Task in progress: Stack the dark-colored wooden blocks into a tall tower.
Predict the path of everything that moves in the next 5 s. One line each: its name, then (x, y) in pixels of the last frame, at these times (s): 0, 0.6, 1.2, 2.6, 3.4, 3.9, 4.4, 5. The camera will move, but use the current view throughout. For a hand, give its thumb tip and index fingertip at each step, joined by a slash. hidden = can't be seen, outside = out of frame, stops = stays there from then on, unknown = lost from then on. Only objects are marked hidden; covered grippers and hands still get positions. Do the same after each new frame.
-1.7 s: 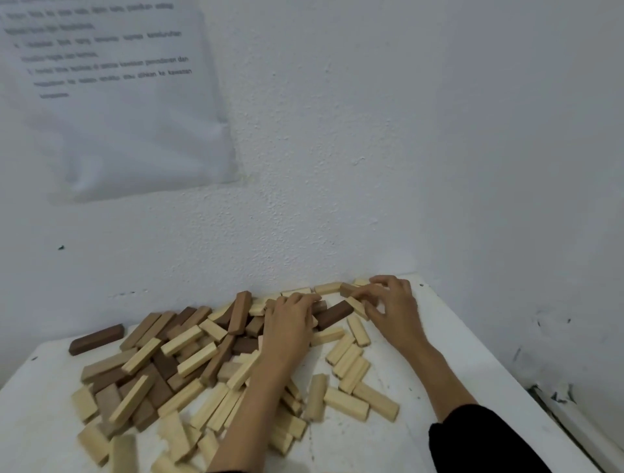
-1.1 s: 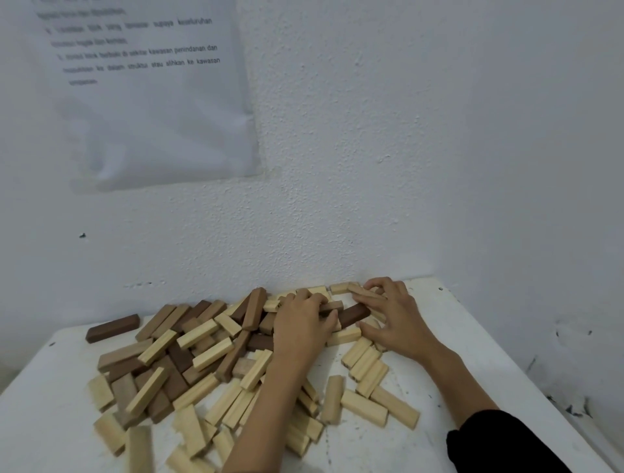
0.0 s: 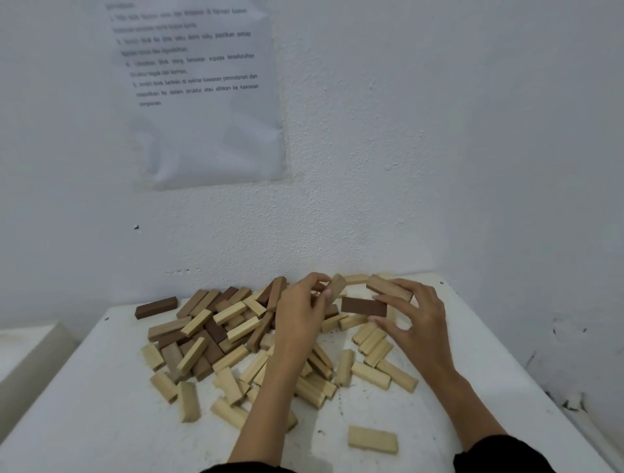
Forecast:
dark brown wooden block: (364, 307) outside outside outside outside outside outside outside
tan wooden block: (334, 288) outside outside outside outside outside outside outside
light brown wooden block: (389, 288) outside outside outside outside outside outside outside
left hand: (328, 285)/(331, 278) outside outside outside outside outside outside unknown
right hand: (372, 313)/(377, 294) outside outside outside outside outside outside unknown

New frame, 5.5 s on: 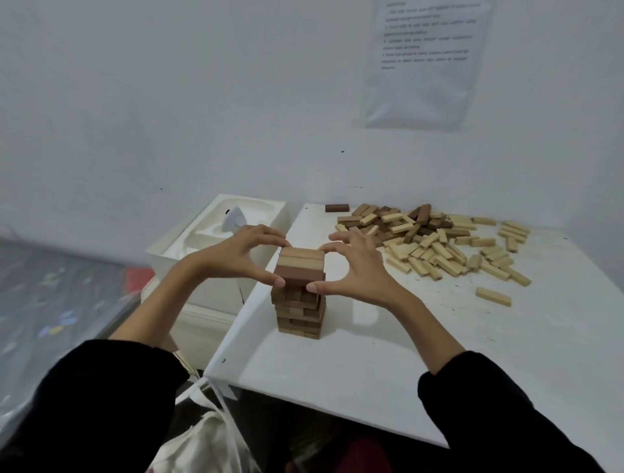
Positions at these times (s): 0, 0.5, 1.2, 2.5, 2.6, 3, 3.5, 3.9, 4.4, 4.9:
dark brown wooden block: (298, 274) (297, 283) (289, 284) stops
tan wooden block: (300, 262) (299, 271) (292, 272) stops
medium brown wooden block: hidden hidden hidden hidden hidden hidden hidden (420, 302) (420, 336) (429, 353)
medium brown wooden block: hidden hidden hidden hidden hidden hidden (471, 225) (452, 304) (445, 351) (446, 356)
medium brown wooden block: hidden hidden hidden (453, 226) (455, 228) (465, 234) (481, 243) (470, 321) (466, 346) (460, 358)
left hand: (288, 284)/(294, 246) (286, 293)/(295, 258) (399, 228)/(399, 217) (417, 214)/(412, 203) (416, 214)/(410, 203) (413, 214)/(410, 207) (433, 216)/(434, 210) (429, 287)/(430, 283) (423, 360)/(431, 313) (442, 379)/(440, 332)
right hand: (306, 286)/(315, 249) (304, 294)/(314, 256) (422, 248)/(421, 235) (453, 230)/(446, 218) (453, 233)/(433, 216) (443, 225)/(438, 215) (475, 235)/(486, 221) (463, 299)/(461, 284) (461, 342)/(459, 311) (460, 381)/(451, 328)

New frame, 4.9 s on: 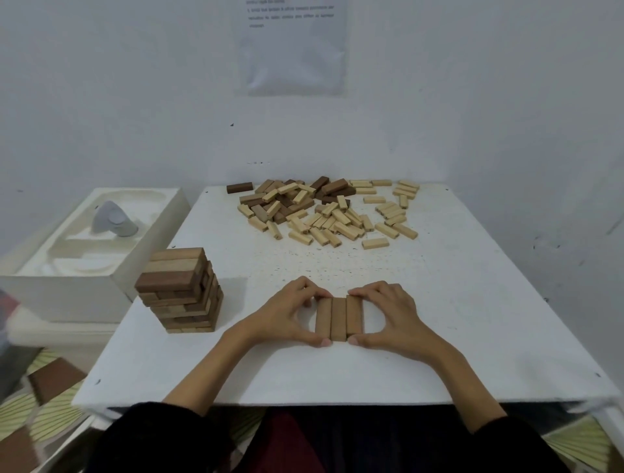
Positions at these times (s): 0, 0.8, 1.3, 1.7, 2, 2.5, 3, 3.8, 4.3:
medium brown wooden block: (324, 319) (321, 320) (265, 260) (159, 246) (144, 258) (152, 265) stops
medium brown wooden block: (338, 319) (335, 320) (282, 260) (177, 243) (160, 255) (168, 263) stops
medium brown wooden block: (354, 317) (351, 319) (302, 258) (201, 241) (183, 253) (190, 261) (191, 259) (187, 262) (187, 262)
left hand: (331, 342)/(335, 297) (333, 343)/(336, 296) (274, 284)/(284, 236) (164, 265)/(183, 221) (145, 277)/(167, 234) (151, 284)/(175, 244) (153, 285)/(178, 240) (292, 221)/(293, 203) (319, 198)/(317, 189)
right hand: (348, 340)/(344, 291) (339, 343)/(335, 297) (283, 285)/(282, 235) (174, 263)/(182, 217) (155, 275)/(167, 230) (159, 284)/(174, 238) (160, 285)/(178, 233) (311, 225)/(310, 206) (346, 210)/(342, 197)

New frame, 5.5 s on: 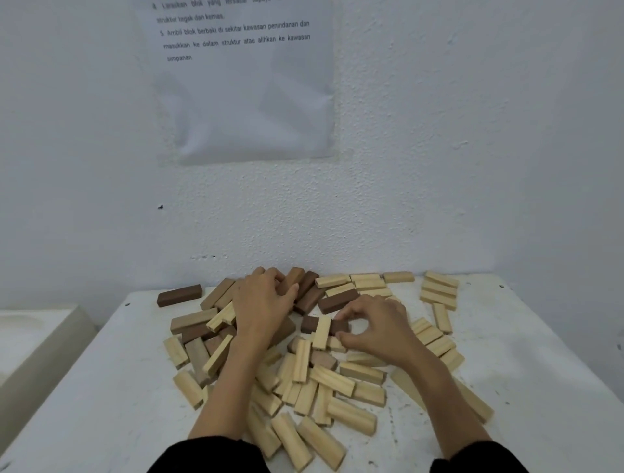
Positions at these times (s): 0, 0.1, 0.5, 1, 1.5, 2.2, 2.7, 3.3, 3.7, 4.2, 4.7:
reddish brown wooden block: (292, 279) (291, 279) (290, 279) (291, 281) (294, 286) outside outside outside outside outside outside
dark brown wooden block: (325, 325) (348, 312) (341, 285) (342, 293) (360, 306) outside outside outside outside outside outside
dark brown wooden block: (338, 300) (338, 300) (338, 300) (329, 309) (349, 302) outside outside outside outside outside outside
left hand: (295, 279)/(283, 279) (294, 279)/(283, 279) (292, 280)/(280, 278) (295, 282)/(283, 279) (294, 293)/(288, 287) outside outside outside outside outside outside
right hand: (332, 334)/(332, 321) (348, 316)/(344, 303) (345, 285)/(336, 264) (343, 311)/(321, 294) (364, 318)/(347, 285) outside outside outside outside outside outside

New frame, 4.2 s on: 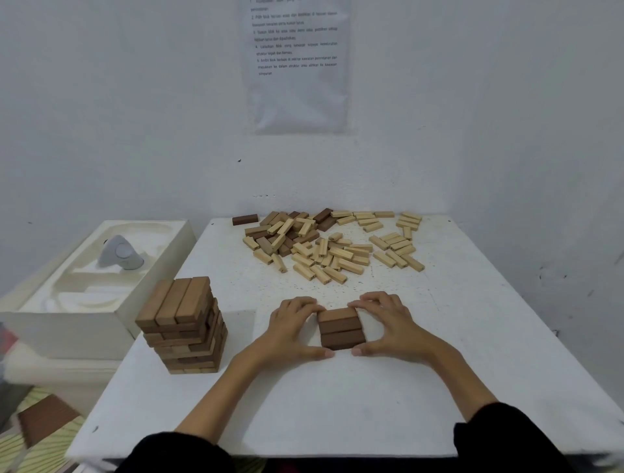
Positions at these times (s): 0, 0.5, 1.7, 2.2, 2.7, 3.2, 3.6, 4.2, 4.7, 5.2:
reddish brown wooden block: (337, 314) (339, 298) (171, 277) (179, 278) stops
dark brown wooden block: (342, 339) (340, 323) (163, 302) (170, 304) stops
dark brown wooden block: (340, 326) (340, 310) (166, 289) (173, 290) stops
dark brown wooden block: (245, 219) (245, 219) (245, 219) (245, 219) (245, 219) (245, 219) (245, 219) (245, 218) (248, 220) (263, 199)
dark brown wooden block: (327, 223) (327, 223) (327, 223) (327, 223) (327, 223) (327, 223) (327, 223) (328, 224) (325, 226) (337, 211)
left hand: (337, 354)/(329, 307) (329, 335)/(329, 292) (142, 313)/(167, 265) (151, 322)/(172, 273) (223, 241)/(230, 228) (322, 250)/(321, 239) (308, 210)/(308, 203) (241, 226)/(250, 214) (249, 224)/(250, 214) (267, 204)/(265, 195)
right hand: (348, 351)/(347, 301) (348, 336)/(348, 294) (169, 315)/(192, 264) (176, 316)/(195, 262) (259, 274)/(265, 241) (351, 267)/(347, 255) (355, 217)/(344, 212) (327, 223)/(316, 213) (324, 232)/(311, 218) (336, 218)/(332, 204)

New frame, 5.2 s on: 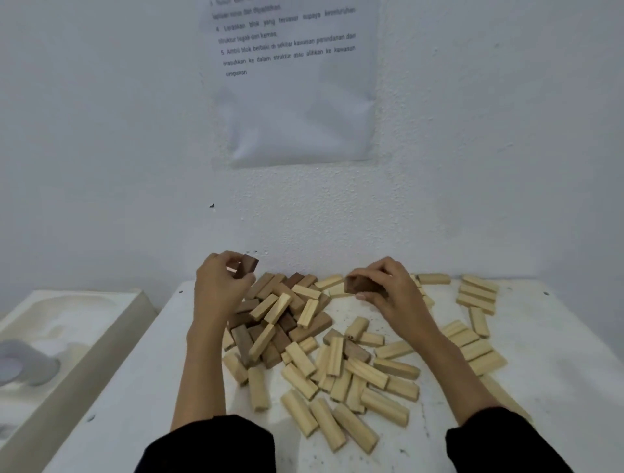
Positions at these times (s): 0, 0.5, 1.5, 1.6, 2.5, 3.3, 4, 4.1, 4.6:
dark brown wooden block: (243, 266) (332, 419) outside outside outside outside outside outside outside
dark brown wooden block: (359, 285) (402, 438) outside outside outside outside outside outside outside
dark brown wooden block: hidden (422, 446) outside outside outside outside outside outside hidden
left hand: (250, 272)/(248, 257) (346, 427)/(334, 395) outside outside outside outside outside outside unknown
right hand: (358, 295)/(351, 272) (380, 444)/(392, 400) outside outside outside outside outside outside unknown

